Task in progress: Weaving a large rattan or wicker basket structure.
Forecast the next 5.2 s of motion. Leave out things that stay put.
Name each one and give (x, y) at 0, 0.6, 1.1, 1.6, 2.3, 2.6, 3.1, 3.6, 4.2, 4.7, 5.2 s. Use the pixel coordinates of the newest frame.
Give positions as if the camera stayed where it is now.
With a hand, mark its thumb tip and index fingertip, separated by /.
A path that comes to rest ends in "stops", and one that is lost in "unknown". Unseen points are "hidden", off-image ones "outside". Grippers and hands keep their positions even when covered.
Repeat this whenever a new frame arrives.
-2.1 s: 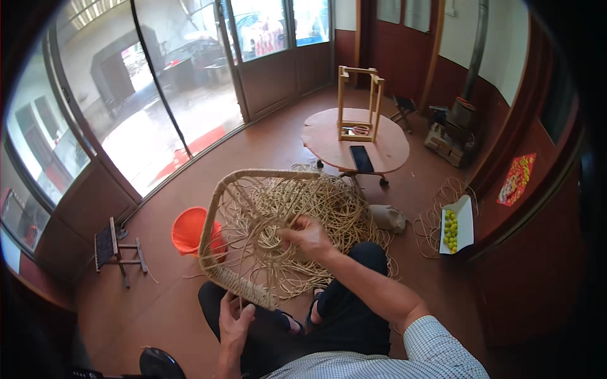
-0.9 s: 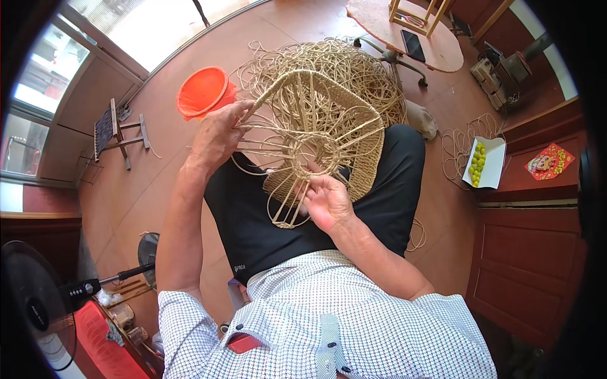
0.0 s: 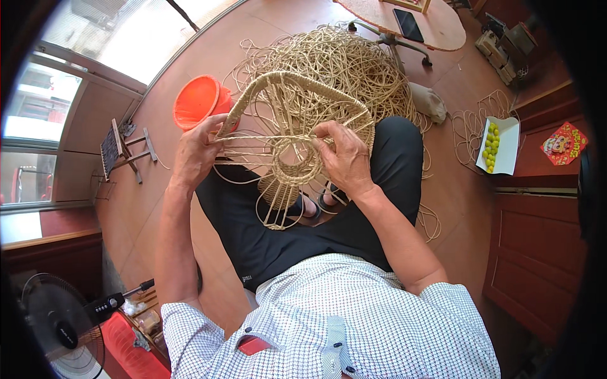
thin rattan weaving strand: (249, 139) (263, 115) (329, 90) (344, 98) (326, 113) (315, 87) (322, 90) (296, 109) (237, 107) (254, 113) (256, 141)
left hand: (229, 142)/(231, 115) (238, 104)/(221, 110) (348, 58)/(340, 51) (321, 112)/(318, 105) (279, 120)/(283, 119) (270, 88)/(273, 92) (296, 96)/(288, 91) (266, 129)/(266, 117) (190, 105)/(192, 94) (259, 118)/(250, 117) (256, 152)/(252, 145)
right hand: (317, 140)/(320, 129) (314, 143)/(320, 139) (316, 141)/(317, 137) (316, 144)/(317, 139) (314, 142)/(309, 127) (313, 149)/(299, 129) (311, 154)/(298, 131) (313, 154)/(299, 133) (311, 153)/(282, 131) (309, 153)/(278, 131) (301, 152)/(281, 135)

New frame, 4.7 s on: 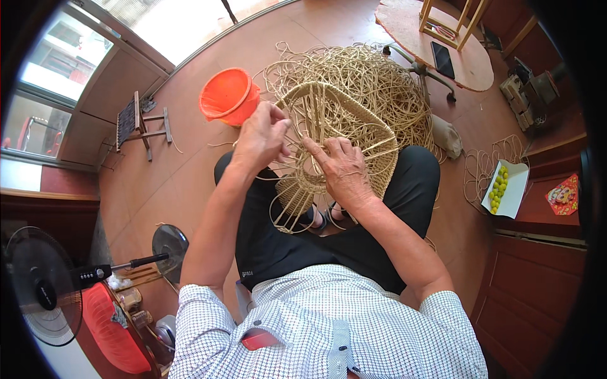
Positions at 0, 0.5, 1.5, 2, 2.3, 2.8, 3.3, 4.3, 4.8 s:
thin rattan weaving strand: (285, 116) (284, 143) (279, 151) (281, 144) (285, 141) (283, 140) (261, 165) (231, 153) (268, 212)
left hand: (289, 121)/(281, 118) (282, 153)/(278, 146) (269, 152)/(274, 143) (265, 149)/(270, 149) (273, 147)/(271, 145) (269, 151)/(271, 145) (291, 193)/(291, 190) (270, 182)/(271, 174) (310, 235)/(313, 231)
right hand: (329, 165)/(305, 137) (323, 162)/(307, 142) (300, 149)/(314, 145) (299, 150)/(314, 144) (299, 149)/(315, 146) (299, 148)/(314, 144) (303, 149)/(313, 144) (296, 165)/(311, 141) (299, 178)/(308, 138)

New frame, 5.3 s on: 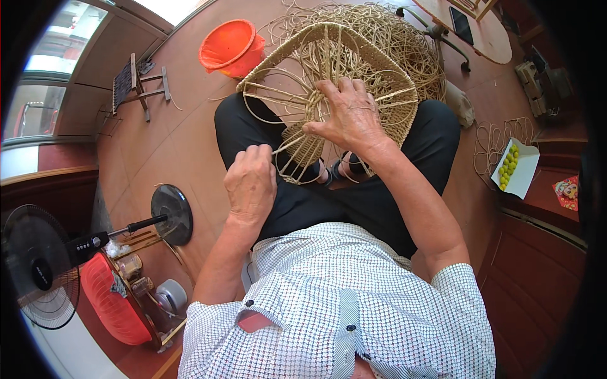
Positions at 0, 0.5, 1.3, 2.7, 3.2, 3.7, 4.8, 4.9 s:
partly woven rattan basket frame: (326, 100) (328, 101) (328, 102) (334, 106) (334, 120) (335, 113) stops
thin rattan weaving strand: (279, 151) (248, 205) (281, 156) hidden hidden (284, 90) (324, 57) (325, 57)
left hand: (269, 163)/(268, 158) (292, 167)/(295, 151) (335, 162)/(335, 159) (263, 58)/(263, 64) (263, 68)/(262, 70) (264, 80)/(262, 78) (326, 63)/(311, 25) (328, 64)/(310, 23)
right hand: (310, 126)/(321, 86) (311, 125)/(322, 86) (318, 116)/(321, 82) (329, 138)/(340, 117) (340, 160)/(349, 130) (350, 101)/(341, 80) (349, 118)/(337, 84) (345, 120)/(341, 94)

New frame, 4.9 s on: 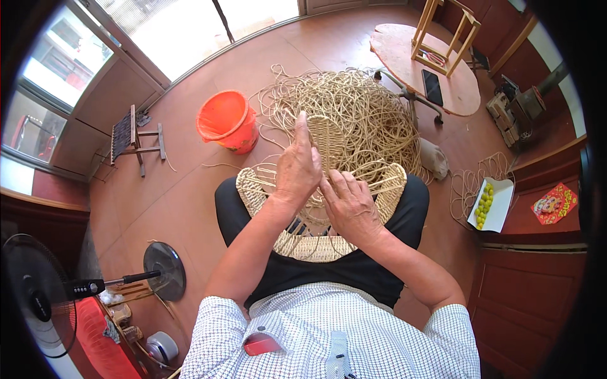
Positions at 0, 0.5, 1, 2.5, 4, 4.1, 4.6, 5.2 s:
thin rattan weaving strand: (311, 142) (302, 164) (270, 194) (295, 147) (309, 148) (308, 141) (301, 141) (325, 151)
left hand: (314, 149)/(299, 110) (296, 180)/(292, 146) (240, 194)/(243, 181) (301, 135)/(304, 132) (293, 150)/(291, 134) (294, 148)/(292, 136) (291, 144)/(290, 139) (312, 180)/(314, 175)
right hand: (328, 198)/(324, 176) (329, 196)/(320, 174) (308, 187)/(308, 173) (306, 179)/(312, 160) (306, 178)/(314, 178) (302, 179)/(312, 178) (302, 166)/(311, 168) (336, 174)/(337, 185)

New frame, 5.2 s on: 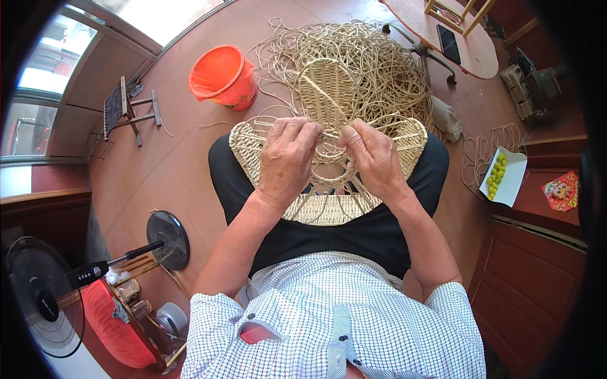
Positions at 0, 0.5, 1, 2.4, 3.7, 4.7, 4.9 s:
thin rattan weaving strand: (332, 102) (379, 92) (322, 58) (358, 110) (372, 91) (354, 92) (361, 96)
left hand: (317, 135)/(319, 130) (326, 122)/(322, 118) (323, 129)/(322, 124) (340, 134)/(342, 126) (350, 138)/(349, 131) (349, 130)/(342, 126) (350, 130)/(345, 124)
right hand: (345, 129)/(346, 141) (339, 92)/(332, 81) (328, 99)/(316, 54) (368, 132)/(377, 123) (365, 135)/(379, 112) (359, 110)/(362, 70) (364, 122)/(370, 83)

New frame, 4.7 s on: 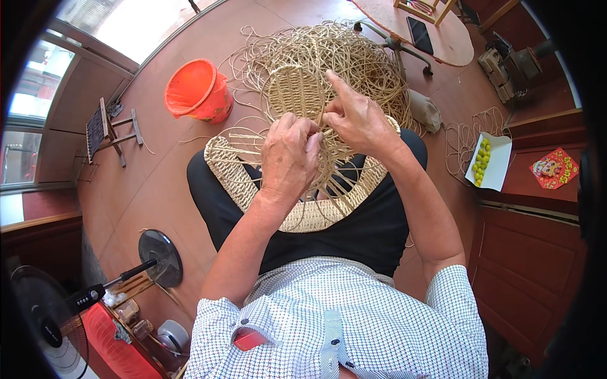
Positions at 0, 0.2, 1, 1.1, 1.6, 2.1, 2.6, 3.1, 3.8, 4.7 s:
thin rattan weaving strand: (322, 95) (329, 99) (311, 110) (319, 96) (318, 100) (324, 84) (287, 105) (271, 106) (287, 121) (260, 136)
left hand: (320, 134)/(312, 131) (320, 134)/(314, 129) (305, 114)/(305, 111) (308, 105)/(307, 101) (309, 100)/(305, 100) (312, 94)/(311, 84) (284, 132)/(280, 108) (276, 100)/(276, 94) (287, 115)/(288, 100) (247, 129)/(244, 106)
right hand: (328, 113)/(329, 72) (334, 125)/(336, 85) (315, 143)/(314, 121) (312, 147)/(314, 121) (314, 148)/(315, 125) (312, 153)/(312, 123) (313, 152)/(312, 126) (309, 158)/(297, 127) (311, 160)/(296, 127) (282, 138)/(291, 138)

